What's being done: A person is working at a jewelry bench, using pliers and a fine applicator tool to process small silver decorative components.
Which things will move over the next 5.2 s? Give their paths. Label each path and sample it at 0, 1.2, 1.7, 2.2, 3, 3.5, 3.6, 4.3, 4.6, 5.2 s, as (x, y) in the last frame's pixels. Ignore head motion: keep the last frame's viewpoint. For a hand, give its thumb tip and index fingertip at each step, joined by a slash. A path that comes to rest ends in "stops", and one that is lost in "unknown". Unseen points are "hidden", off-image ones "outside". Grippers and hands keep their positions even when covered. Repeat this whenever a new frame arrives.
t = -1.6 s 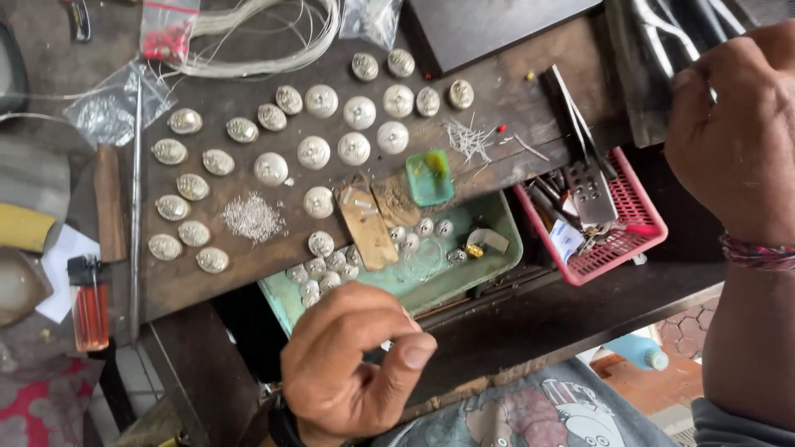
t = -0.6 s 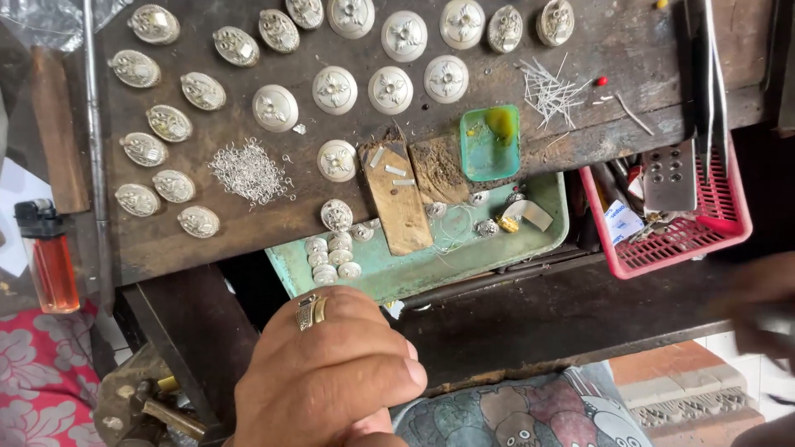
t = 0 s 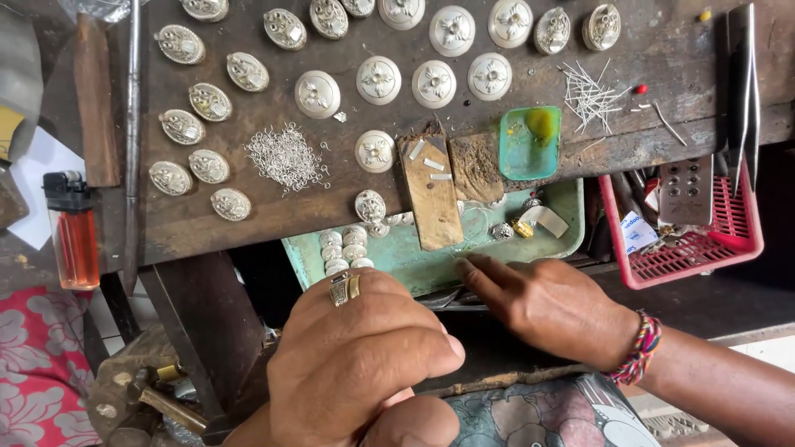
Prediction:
silver metal snips: (457, 299) (691, 373) outside (680, 386) (635, 435) (601, 399) (600, 397) (597, 405) (598, 401) outside
small bunch of thin silver wires: (472, 230) hidden (547, 353) (519, 364) (475, 381) (471, 374) (471, 375) (470, 379) (469, 378) (465, 394)
left hand: (436, 352)/(450, 347) (523, 356)/(562, 358) (595, 349)/(593, 327) (557, 331)/(548, 335) (528, 355)/(533, 332) (530, 349)/(531, 337) (530, 353)/(534, 337) (525, 355)/(530, 339) (525, 352)/(530, 336) (561, 377)/(562, 370)
right hand: (498, 292)/(466, 263) (605, 319)/(599, 274) (592, 338)/(656, 309) (576, 334)/(562, 290) (594, 379)/(582, 341) (574, 361)/(565, 339) (571, 361)/(563, 339) (567, 366)/(558, 341) (566, 360)/(557, 339) (626, 390)/(622, 409)

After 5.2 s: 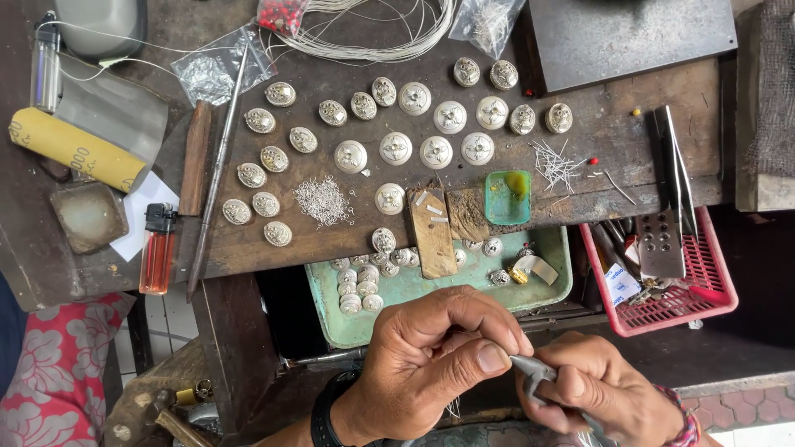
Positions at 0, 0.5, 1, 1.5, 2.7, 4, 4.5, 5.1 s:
silver metal snips: (537, 372) (530, 356) (528, 353) (539, 362) (542, 369) (536, 347) (554, 343) (549, 335)
left hand: (503, 349)/(507, 348) (488, 344)/(497, 335) (489, 341)/(493, 335) (505, 347)/(510, 348) (514, 351)/(519, 351) (514, 351)/(516, 340) (519, 351)/(528, 334) (513, 300)/(507, 290)
right hand: (565, 380)/(576, 411) (553, 381)/(541, 390) (551, 377)/(551, 381) (564, 379)/(546, 391) (576, 374)/(574, 420) (567, 367)/(539, 357) (554, 324)/(535, 350) (533, 311)/(534, 330)

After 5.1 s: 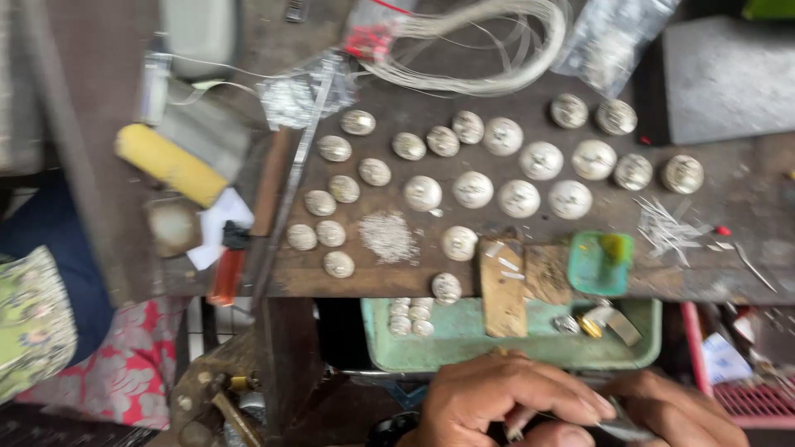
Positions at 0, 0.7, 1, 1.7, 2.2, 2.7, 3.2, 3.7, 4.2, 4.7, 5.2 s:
silver metal snips: (624, 427) (646, 438) (656, 442) outside outside stops
left hand: (596, 422)/(591, 411) (613, 433)/(616, 427) (626, 440)/(624, 432) (592, 440)/(582, 427) outside outside (588, 446)/(566, 443) outside/(566, 445) (585, 443)/(564, 440) (583, 432)/(563, 421) outside
right hand: (610, 404)/(606, 421) outside/(643, 443) outside outside outside outside outside outside outside outside outside

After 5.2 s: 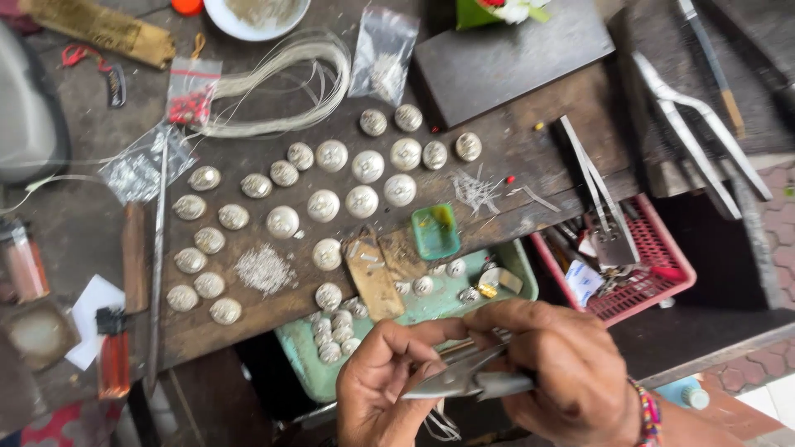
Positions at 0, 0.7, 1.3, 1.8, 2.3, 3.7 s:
black-handled pliers: (478, 381) (482, 238) (694, 91) hidden hidden (709, 61)
small bunch of thin silver wires: (441, 422) hidden hidden (465, 319) stops
ornate oval silver bead: (328, 296) (328, 296) (328, 296) (328, 296) (325, 298) (435, 350)
left hand: (443, 366)/(435, 370) (493, 350)/(494, 348) (495, 353)/(498, 335) (328, 330)/(276, 307) (318, 314)/(302, 286) (442, 373)/(429, 342)
right hand: (494, 366)/(522, 367) (552, 240)/(532, 229) (720, 147)/(704, 133) unknown

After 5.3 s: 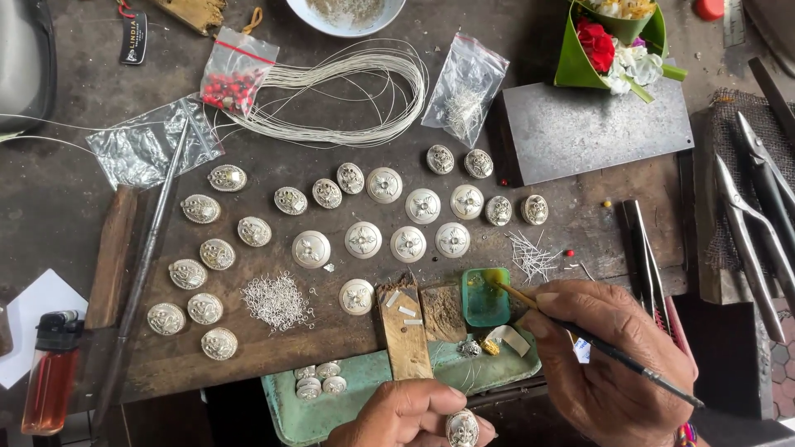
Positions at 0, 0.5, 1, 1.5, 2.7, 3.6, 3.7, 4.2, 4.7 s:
ornate oval silver bead: hidden (461, 415) (459, 422) (463, 425) (457, 428) (454, 420) (452, 419) (444, 429) hidden
fine applicator brush: (596, 341) (628, 358) outside outside outside (718, 319) (737, 318) (743, 356) (687, 340)
metal tweezers: (645, 261) (645, 261) (645, 261) (645, 261) (645, 261) (645, 261) (665, 253) (708, 350) (665, 338)
right hand: (533, 310)/(547, 302) (578, 346)/(598, 330) (583, 446)/(529, 425) outside/(527, 429) outside/(533, 445) (691, 301)/(706, 281) (707, 298)/(721, 276) (743, 366)/(706, 333) (641, 319)/(652, 319)

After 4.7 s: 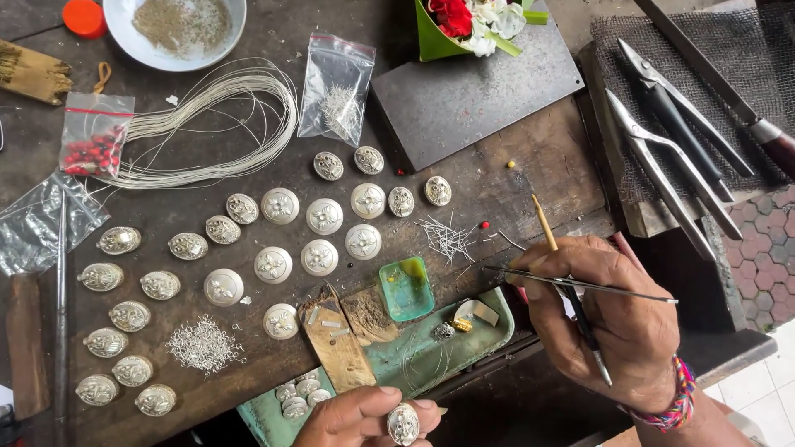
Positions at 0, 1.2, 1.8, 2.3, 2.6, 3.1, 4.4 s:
fine applicator brush: (569, 289) (570, 296) (571, 293) (570, 293) (568, 295) (545, 315) (567, 297)
metal tweezers: (580, 284) (580, 296) (580, 287) (581, 285) (579, 288) (557, 357) (577, 298)
right hand: (532, 277)/(540, 274) (539, 280)/(550, 277) (540, 290)/(551, 284) (538, 288)/(548, 282) (541, 292)/(551, 286) (550, 295)/(561, 289) (532, 289)/(543, 278)

